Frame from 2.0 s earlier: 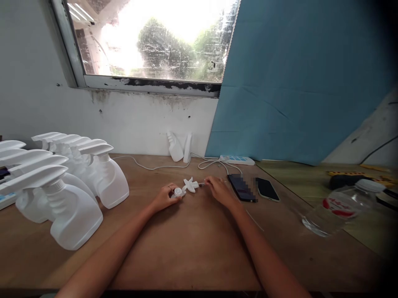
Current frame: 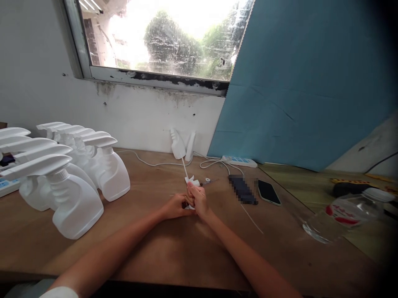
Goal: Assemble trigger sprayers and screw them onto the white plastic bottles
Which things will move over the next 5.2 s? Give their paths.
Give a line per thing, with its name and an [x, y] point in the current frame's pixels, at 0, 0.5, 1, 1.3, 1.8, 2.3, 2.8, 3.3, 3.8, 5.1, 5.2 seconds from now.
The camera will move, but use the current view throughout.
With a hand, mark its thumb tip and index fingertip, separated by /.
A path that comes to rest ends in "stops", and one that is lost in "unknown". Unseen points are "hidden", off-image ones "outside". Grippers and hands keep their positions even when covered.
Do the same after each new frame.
white trigger sprayer head: [190, 206] [192, 188] [213, 179] [219, 180] [241, 185] [238, 185] [239, 185] [217, 172] [193, 150] [180, 151] [180, 151]
white plastic bottle: [178, 145] [178, 145] [179, 144] [177, 142] [165, 166] [167, 168] [167, 168] [180, 176] [180, 183] [176, 186] [176, 187]
thin white dip tube: [185, 171] [170, 164] [211, 163] [192, 165] [212, 172] [209, 175] [210, 175] hidden hidden hidden hidden
left hand: [197, 213]/[193, 210] [194, 194]/[194, 185] [180, 149]/[173, 145] [172, 152]/[169, 146] [154, 172]/[156, 164] [155, 172]/[159, 165] [154, 173]/[158, 165] [170, 182]/[172, 170] [176, 188]/[175, 176] [186, 148]/[185, 149] [186, 148]/[185, 149]
right hand: [189, 182]/[192, 196] [195, 192]/[195, 183] [217, 179]/[217, 178] [223, 178]/[225, 175] [244, 183]/[242, 177] [241, 182]/[240, 176] [240, 181]/[240, 176] [215, 174]/[225, 160] [191, 158]/[192, 143] [178, 158]/[180, 151] [179, 159]/[181, 150]

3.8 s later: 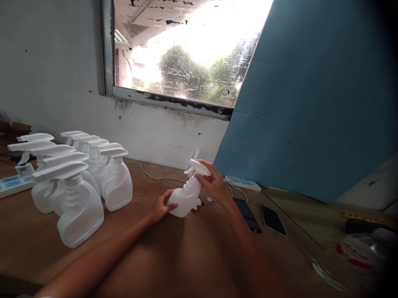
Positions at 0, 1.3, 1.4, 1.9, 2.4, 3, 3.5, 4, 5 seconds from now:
white trigger sprayer head: [198, 168] [186, 168] [186, 167] [186, 168] [187, 169] [175, 165] [129, 158] [123, 158] [123, 158]
white plastic bottle: [183, 199] [179, 202] [179, 202] [179, 203] [178, 207] [169, 202] [128, 197] [127, 192] [127, 192]
left hand: [178, 204]/[178, 191] [192, 165]/[191, 166] [192, 165]/[191, 166] [191, 166]/[191, 166] [180, 217]/[180, 204] [180, 247]/[175, 244] unknown
right hand: [196, 175]/[198, 161] [184, 175]/[185, 167] [184, 175]/[186, 167] [185, 176]/[187, 178] [175, 178]/[185, 175] [165, 175]/[172, 173] [119, 169]/[128, 168] [136, 185]/[144, 172] [205, 204]/[202, 206]

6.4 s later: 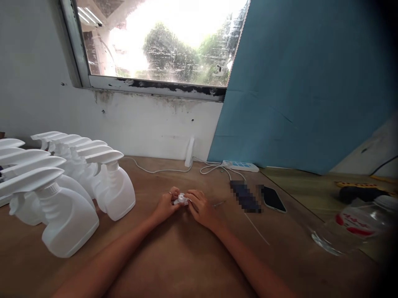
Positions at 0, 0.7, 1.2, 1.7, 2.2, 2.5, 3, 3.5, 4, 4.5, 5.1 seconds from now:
thin white dip tube: [257, 228] [257, 228] [257, 228] [257, 228] [236, 212] [211, 171] [188, 166] [185, 166] [182, 167] stops
right hand: [190, 202]/[182, 198] [190, 204]/[181, 200] [186, 207]/[180, 199] [197, 206]/[186, 193] [249, 225]/[249, 228] [211, 189]/[210, 182] [184, 176]/[192, 185] [182, 179]/[189, 187] [180, 179]/[186, 189] stops

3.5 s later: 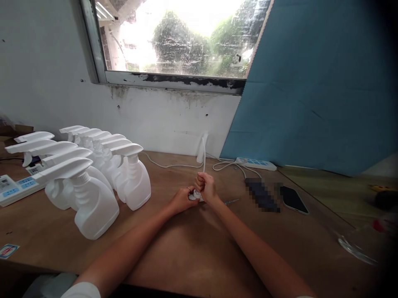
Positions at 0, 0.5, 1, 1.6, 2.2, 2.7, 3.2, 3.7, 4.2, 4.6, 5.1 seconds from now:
white trigger sprayer head: [195, 195] [194, 196] [194, 196] [194, 195] [193, 197] [193, 196] [193, 195] [213, 184] [250, 179] [256, 180] [264, 187]
white plastic bottle: [201, 148] [201, 148] [201, 148] [201, 148] [201, 148] [201, 148] [201, 148] [201, 148] [204, 147] [202, 145] [191, 173]
thin white dip tube: [205, 161] [201, 162] [201, 162] [201, 162] [199, 164] [201, 162] [195, 162] [190, 155] [231, 152] [236, 151] [237, 169]
left hand: [198, 201]/[199, 197] [198, 201]/[198, 197] [199, 201]/[198, 197] [199, 201]/[197, 198] [198, 202]/[197, 198] [198, 202]/[197, 198] [199, 199]/[197, 195] [215, 187]/[210, 182] [207, 159]/[198, 150] [200, 159]/[196, 154] [179, 181]/[180, 171]
right hand: [199, 174]/[205, 182] [196, 175]/[202, 184] [197, 175]/[202, 185] [197, 176]/[202, 186] [196, 177]/[201, 187] [196, 177]/[200, 188] [194, 182]/[192, 177] [218, 188]/[217, 184] [253, 180]/[253, 179] [258, 181]/[262, 179] [264, 183]/[266, 183]

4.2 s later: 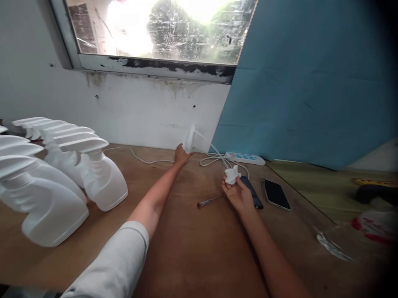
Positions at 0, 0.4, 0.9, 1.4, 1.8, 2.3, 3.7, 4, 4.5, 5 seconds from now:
white trigger sprayer head: [231, 175] [237, 176] [244, 183] [257, 185] [259, 184] [218, 177] [171, 148] [171, 148] [173, 145] [170, 151]
white plastic bottle: [188, 141] [187, 139] [170, 169] [170, 169] [169, 169] [181, 178] [159, 196] [161, 194] [160, 194] [157, 197]
thin white dip tube: [213, 147] [216, 146] [216, 164] [223, 171] [222, 170] hidden hidden hidden hidden hidden
left hand: [192, 154]/[183, 145] [184, 153]/[181, 149] [158, 177]/[161, 166] [158, 178]/[161, 167] [158, 178]/[161, 167] [170, 186]/[175, 178] [173, 142]/[175, 144] [173, 141]/[175, 144] [174, 137]/[175, 140] [173, 144]/[173, 148]
right hand: [234, 176]/[234, 174] [239, 177]/[243, 175] [245, 180]/[247, 179] [258, 183]/[260, 181] [259, 183]/[262, 182] [210, 178]/[213, 174] [170, 163]/[167, 160] [178, 156]/[170, 161] [179, 151]/[167, 163] [170, 163]/[165, 165]

